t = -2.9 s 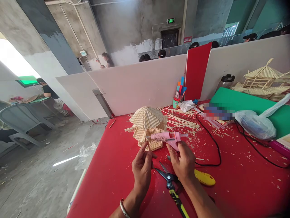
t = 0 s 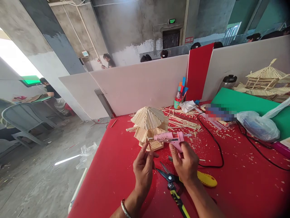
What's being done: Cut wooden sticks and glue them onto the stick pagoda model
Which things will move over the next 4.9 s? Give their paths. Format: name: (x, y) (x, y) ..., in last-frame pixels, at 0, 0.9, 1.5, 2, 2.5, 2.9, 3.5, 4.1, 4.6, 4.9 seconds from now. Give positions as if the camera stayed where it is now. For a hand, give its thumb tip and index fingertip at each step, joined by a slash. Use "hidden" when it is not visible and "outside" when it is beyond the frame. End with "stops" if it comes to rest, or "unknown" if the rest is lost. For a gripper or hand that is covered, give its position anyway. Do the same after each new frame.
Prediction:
pink hot glue gun: (171, 138) (171, 139) (171, 138) (171, 137) (170, 136) (170, 137) (175, 133) (192, 131) (187, 131) (186, 132)
wooden stick pagoda model: (149, 124) (149, 124) (149, 124) (149, 124) (149, 124) (149, 124) (153, 122) (159, 120) stops
left hand: (151, 151)/(147, 141) (151, 152)/(147, 141) (152, 151)/(148, 141) (152, 150)/(148, 141) (148, 148)/(147, 146) (146, 146)/(137, 139) (150, 146)/(143, 136) (155, 148)/(147, 136) stops
right hand: (171, 146)/(174, 146) (171, 147)/(174, 147) (171, 146)/(175, 148) (172, 145)/(174, 145) (172, 144)/(174, 143) (172, 144)/(174, 141) (176, 141)/(178, 140) (191, 138)/(192, 141) (188, 139)/(189, 139) (187, 140)/(189, 141)

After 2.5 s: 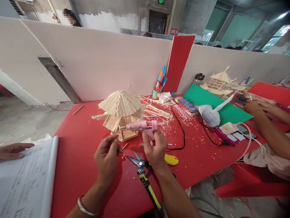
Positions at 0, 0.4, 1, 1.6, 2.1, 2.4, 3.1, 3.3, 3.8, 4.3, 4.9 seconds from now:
pink hot glue gun: (144, 127) (144, 127) (150, 123) (165, 121) (161, 121) (159, 122) (159, 123) stops
wooden stick pagoda model: (121, 112) (121, 112) (126, 111) (134, 109) stops
left hand: (118, 140)/(118, 137) (117, 137)/(107, 130) (122, 137)/(114, 127) (127, 139)/(120, 127) (127, 138)/(120, 126) (127, 139)/(121, 126) (128, 139)/(121, 127) (128, 139)/(121, 127) (128, 138)/(121, 127) (129, 137)/(122, 127) (135, 132)/(136, 132)
right hand: (145, 134)/(147, 133) (145, 134)/(147, 131) (149, 131)/(152, 130) (163, 127)/(164, 130) (160, 128)/(162, 129) (159, 129)/(161, 131) (159, 130)/(161, 132) (158, 130)/(161, 131) stops

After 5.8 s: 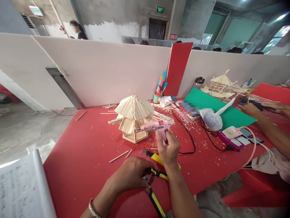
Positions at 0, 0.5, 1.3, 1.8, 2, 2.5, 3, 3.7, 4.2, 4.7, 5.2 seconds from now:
pink hot glue gun: (157, 127) (153, 123) (158, 126) (164, 124) (165, 124) (165, 126) (166, 129) (165, 127) (166, 129) (167, 126) (180, 123)
left hand: (152, 187)/(152, 181) (160, 165)/(156, 164) (137, 136)/(139, 141) (140, 137)/(138, 148) stops
right hand: (157, 134)/(159, 132) (155, 129)/(158, 125) (158, 133)/(162, 133) (163, 132)/(167, 135) (164, 131)/(167, 135) (160, 132)/(166, 132) (163, 133)/(166, 131) (161, 132)/(166, 134) (162, 133)/(167, 129) (161, 132)/(167, 135) (173, 127)/(179, 134)

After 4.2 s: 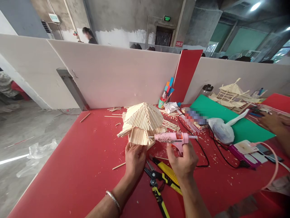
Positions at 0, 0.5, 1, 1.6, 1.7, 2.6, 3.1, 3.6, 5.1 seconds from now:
pink hot glue gun: (174, 139) (176, 136) (190, 134) (188, 134) (189, 134) (187, 133) (188, 134) (184, 134) (185, 133)
right hand: (170, 143)/(176, 140) (170, 142)/(176, 146) (182, 137)/(189, 146) (181, 138)/(188, 143) (182, 138)/(188, 143) (182, 138)/(187, 144) (185, 140)/(189, 146) (180, 138)/(186, 144) (181, 138)/(185, 144)

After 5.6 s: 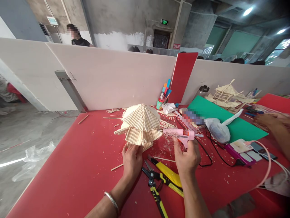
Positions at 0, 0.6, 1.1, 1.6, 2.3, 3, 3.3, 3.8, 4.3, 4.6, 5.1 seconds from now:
pink hot glue gun: (181, 134) (184, 140) (180, 144) (179, 143) (171, 143) (170, 146) (177, 142) (176, 145) (169, 148) (159, 142) (158, 143)
left hand: (140, 146)/(139, 156) (140, 145)/(142, 152) (141, 144)/(143, 149) (142, 144)/(143, 150) (143, 145)/(143, 155) (142, 145)/(145, 150) (142, 146)/(144, 149) (142, 146)/(144, 146) (143, 147)/(145, 146) stops
right hand: (176, 138)/(183, 137) (181, 141)/(186, 144) (176, 144)/(181, 143) (176, 143)/(181, 146) (168, 145)/(171, 143) (169, 147)/(171, 144) (174, 144)/(179, 148) (172, 148)/(176, 147) (167, 150)/(170, 144) (161, 145)/(163, 141) (159, 147)/(162, 147)

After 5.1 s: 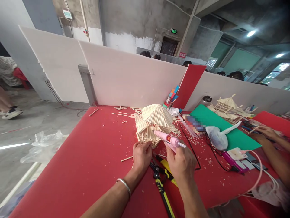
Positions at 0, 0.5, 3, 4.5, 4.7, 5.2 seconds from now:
pink hot glue gun: (168, 139) (168, 140) (155, 152) (154, 138) (160, 141) (174, 138)
left hand: (150, 144)/(153, 144) (150, 144)/(154, 144) (149, 147)/(151, 153) (150, 146)/(152, 150) (150, 146)/(154, 147) (149, 144)/(151, 143)
right hand: (169, 143)/(172, 143) (168, 143)/(170, 145) (160, 153)/(160, 146) (161, 142)/(159, 136) (167, 144)/(165, 137) (172, 141)/(173, 143)

